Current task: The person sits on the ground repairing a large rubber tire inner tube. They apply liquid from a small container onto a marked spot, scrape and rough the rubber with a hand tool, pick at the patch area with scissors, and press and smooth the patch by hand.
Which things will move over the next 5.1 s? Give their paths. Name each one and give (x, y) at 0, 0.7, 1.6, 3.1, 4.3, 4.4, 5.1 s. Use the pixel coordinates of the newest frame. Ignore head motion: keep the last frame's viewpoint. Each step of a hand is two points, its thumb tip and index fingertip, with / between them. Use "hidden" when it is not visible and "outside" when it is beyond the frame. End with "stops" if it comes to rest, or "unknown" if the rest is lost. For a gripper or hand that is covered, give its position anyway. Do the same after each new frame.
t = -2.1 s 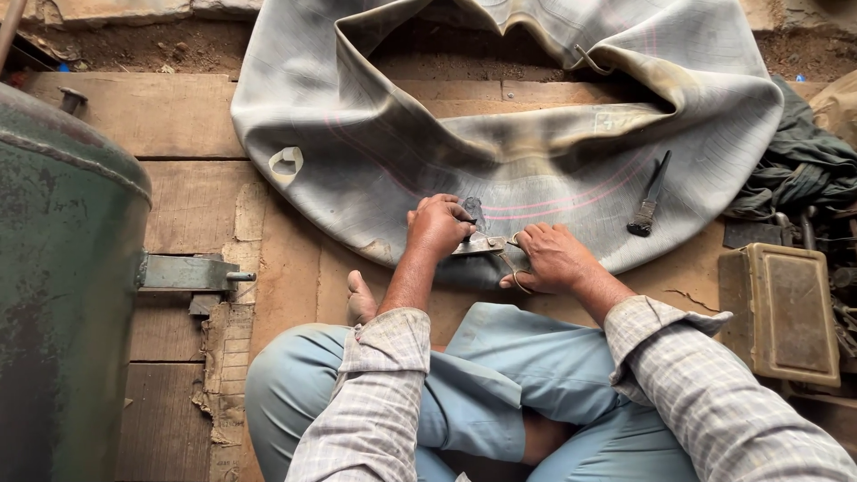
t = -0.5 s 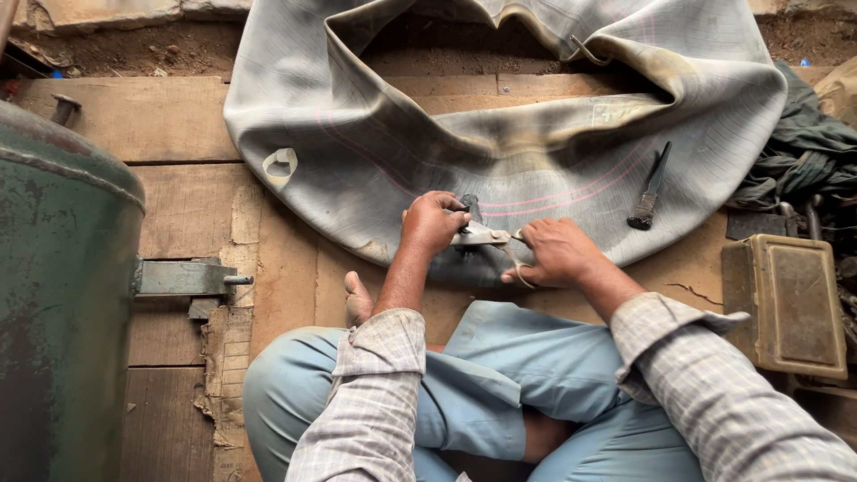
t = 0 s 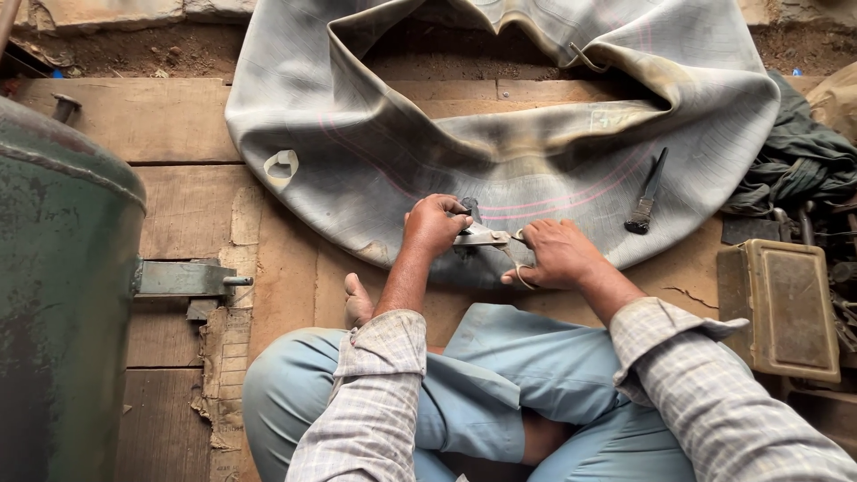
large metal scissors with brass handles: (501, 238) (494, 237) (538, 215) stops
left hand: (472, 221)/(465, 219) (471, 225)/(465, 219) (422, 213)/(430, 199) (447, 247)/(434, 230) (462, 243)/(461, 239) (463, 245)/(460, 241) (469, 229)/(446, 220)
right hand: (505, 283)/(531, 245) (497, 281)/(521, 244) (555, 243)/(560, 233) (469, 254)/(463, 255) (473, 252)/(472, 244) stops

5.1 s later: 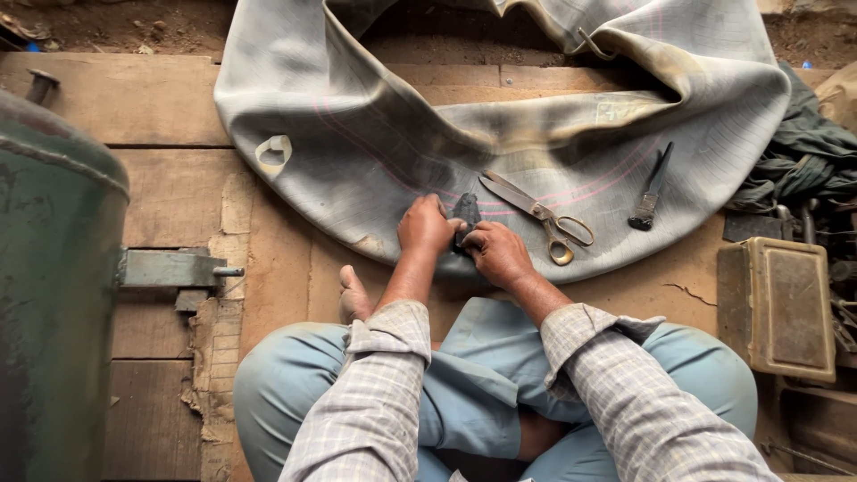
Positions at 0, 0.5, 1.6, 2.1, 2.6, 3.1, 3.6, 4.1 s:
large metal scissors with brass handles: (541, 214) (541, 214) (529, 203) (528, 218) (515, 246) (519, 270) (511, 243) (536, 262)
left hand: (465, 225)/(441, 215) (465, 224)/(437, 209) (462, 254)/(429, 212) (459, 256)/(448, 232) (460, 267)/(449, 238) (454, 244)/(447, 238) (454, 251)/(446, 237) (451, 259)/(447, 239)
right hand: (469, 250)/(465, 247) (474, 256)/(465, 250) (527, 200)/(537, 187) (527, 226)/(533, 217) (490, 253)/(506, 251) (500, 269)/(501, 267) (497, 246)/(504, 241) (469, 251)/(484, 254)

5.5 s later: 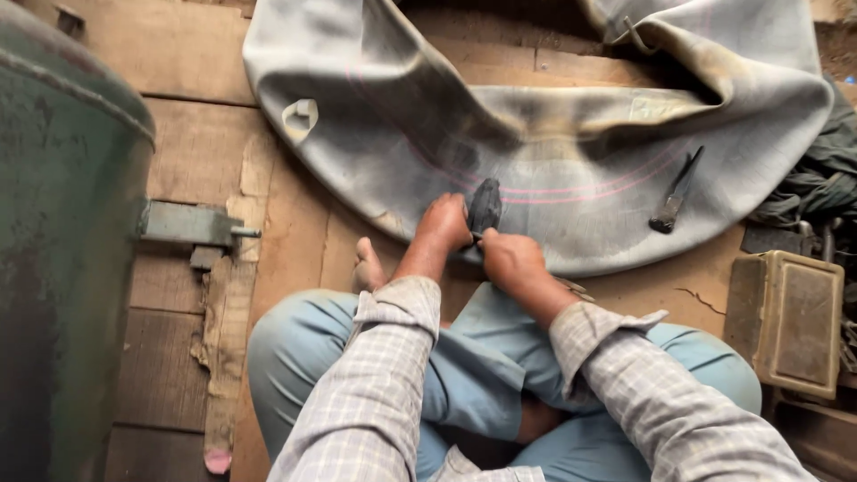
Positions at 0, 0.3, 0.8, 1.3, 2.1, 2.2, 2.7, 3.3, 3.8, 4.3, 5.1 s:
large metal scissors with brass handles: (536, 266) (538, 259) (533, 259) (540, 250) (599, 243) stops
small black rubber strip: hidden hidden hidden hidden (469, 206) (472, 209) (478, 211) (485, 207) (486, 210) (501, 212) (484, 227)
left hand: (467, 231)/(462, 214) (468, 243)/(460, 220) (467, 241)/(459, 221) (466, 240)/(459, 219) (463, 218)/(483, 189) (471, 217)/(468, 173) (479, 218)/(468, 177) (477, 219)/(471, 177) (478, 215)/(472, 187) (475, 243)/(463, 231) (470, 247)/(463, 235)
right hand: (484, 248)/(492, 253) (487, 239)/(500, 244) (486, 232)/(496, 237) (493, 221)/(501, 227) (528, 200)/(535, 180) (503, 209)/(501, 188) (485, 216)/(482, 209) (498, 200)/(496, 201) (496, 204)/(494, 202) (511, 210)/(504, 205) (488, 230)/(484, 224)

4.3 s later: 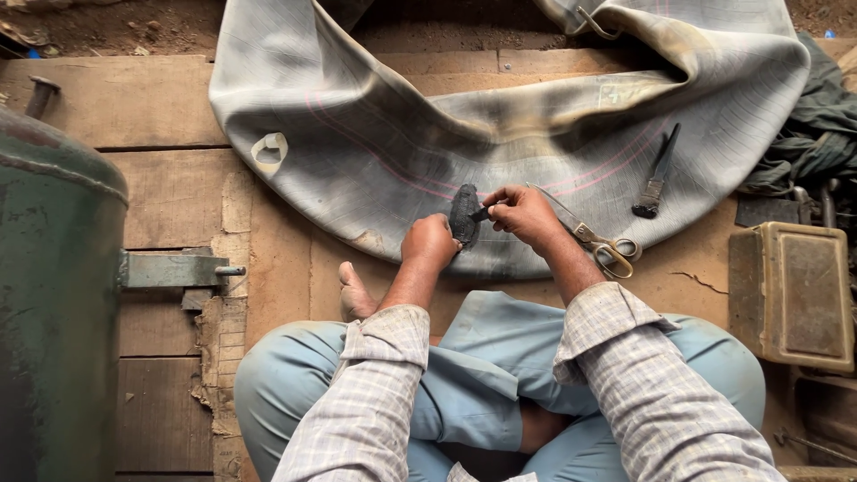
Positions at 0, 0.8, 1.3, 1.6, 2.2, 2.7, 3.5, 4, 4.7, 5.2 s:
small black rubber strip: (482, 214) (467, 231) (471, 224) (480, 217) (468, 231) (489, 199) (480, 213) (471, 228) (468, 234) (469, 235)
right hand: (492, 211)/(485, 207) (471, 233)/(467, 228) (472, 225)/(468, 215) (486, 205)/(480, 207) (459, 243)/(479, 235) (490, 207)/(495, 195) (491, 211)/(486, 204) (477, 224)/(472, 220) (474, 229)/(469, 226) (474, 229)/(469, 227)

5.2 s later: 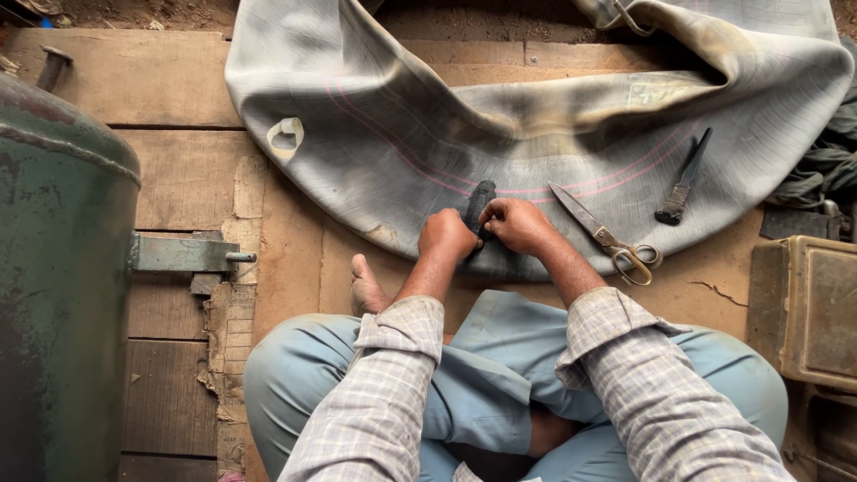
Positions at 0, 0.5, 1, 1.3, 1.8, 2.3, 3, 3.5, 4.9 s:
large metal scissors with brass handles: (604, 237) (604, 237) (604, 237) (604, 237) (604, 237) (604, 237) (604, 237) (604, 237) (589, 226)
right hand: (489, 226)/(483, 223) (498, 227)/(496, 219) (498, 211)/(496, 206) (497, 215)/(496, 210) (492, 217)/(489, 211) (494, 218)/(492, 212) (495, 213)/(492, 209) (495, 211)/(494, 207) (560, 224)/(580, 205)

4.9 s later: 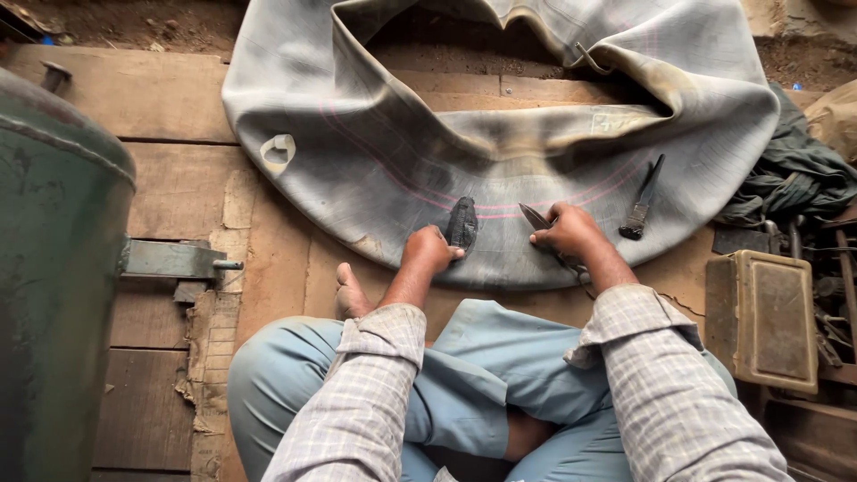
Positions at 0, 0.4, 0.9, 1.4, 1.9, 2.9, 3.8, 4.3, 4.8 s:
large metal scissors with brass handles: (558, 241) (511, 260) (536, 250) (528, 257) (529, 258) (525, 271) (521, 272) (516, 267) (514, 273)
left hand: (464, 253)/(441, 245) (468, 258)/(444, 239) (475, 263)/(478, 223) (469, 266)/(471, 223) (469, 264)/(471, 222) (469, 265)/(472, 222) (464, 271)/(469, 219) (461, 267)/(470, 218) (461, 265)/(459, 209)
right hand: (532, 239)/(550, 222) (476, 241)/(485, 239) (498, 225)/(503, 241) (482, 237)/(492, 244) (483, 238)/(494, 245) (487, 249)/(493, 256) (476, 258)/(489, 261) (472, 251)/(475, 253) (471, 261)/(477, 257)

